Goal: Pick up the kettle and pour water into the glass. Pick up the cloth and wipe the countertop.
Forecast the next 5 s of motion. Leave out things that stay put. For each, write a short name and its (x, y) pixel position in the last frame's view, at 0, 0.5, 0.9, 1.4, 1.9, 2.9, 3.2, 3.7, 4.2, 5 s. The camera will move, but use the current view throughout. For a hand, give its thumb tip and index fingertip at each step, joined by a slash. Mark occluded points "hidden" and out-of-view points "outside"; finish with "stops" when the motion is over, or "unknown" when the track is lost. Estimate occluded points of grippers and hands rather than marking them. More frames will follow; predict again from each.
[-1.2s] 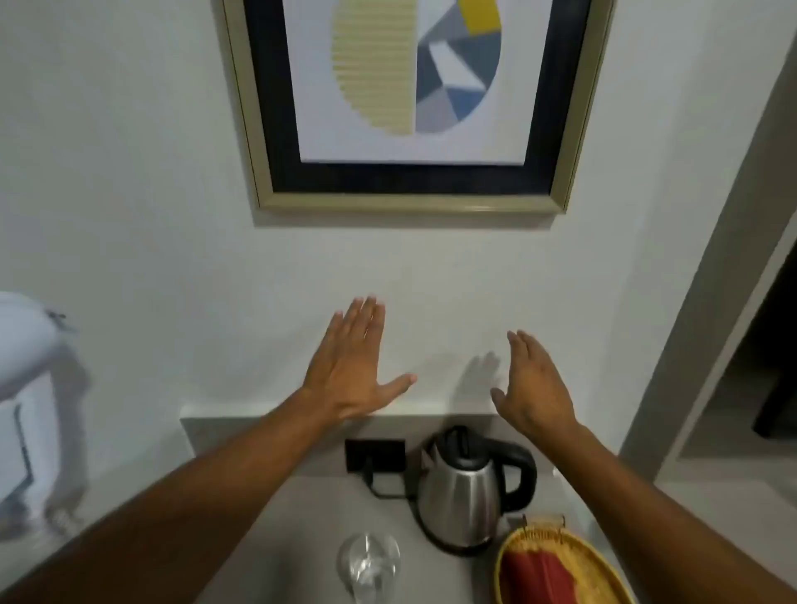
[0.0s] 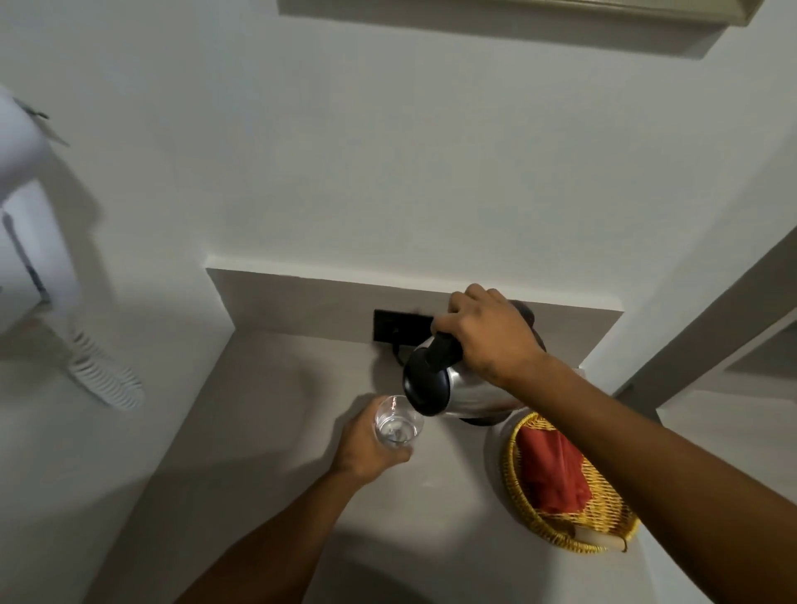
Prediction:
stainless steel electric kettle: (471, 379) (456, 365) (452, 360) (460, 364) (457, 360) (484, 365) (492, 365) (492, 359) stops
clear drinking glass: (397, 423) (394, 424) (394, 427) (394, 426) (395, 426) (394, 425) (393, 425) (391, 411) (398, 424) (328, 412)
red cloth: (552, 469) (552, 469) (552, 469) (552, 469) (552, 469) (552, 469) (552, 469) (544, 426) (449, 456) (388, 498)
left hand: (411, 456)/(400, 407) (410, 457)/(394, 407) (409, 461)/(395, 412) (407, 462)/(394, 409) (408, 462)/(393, 410) (406, 464)/(396, 410) (405, 463)/(398, 411) (392, 451)/(361, 400) (417, 454)/(399, 407) (352, 436)/(335, 399)
right hand: (446, 336)/(434, 328) (418, 341)/(409, 336) (415, 336)/(404, 328) (421, 343)/(410, 333) (419, 333)/(406, 329) (534, 341)/(525, 328) (549, 355)/(546, 334) (527, 427)/(555, 416) (437, 470)/(454, 437) (378, 540)/(378, 500)

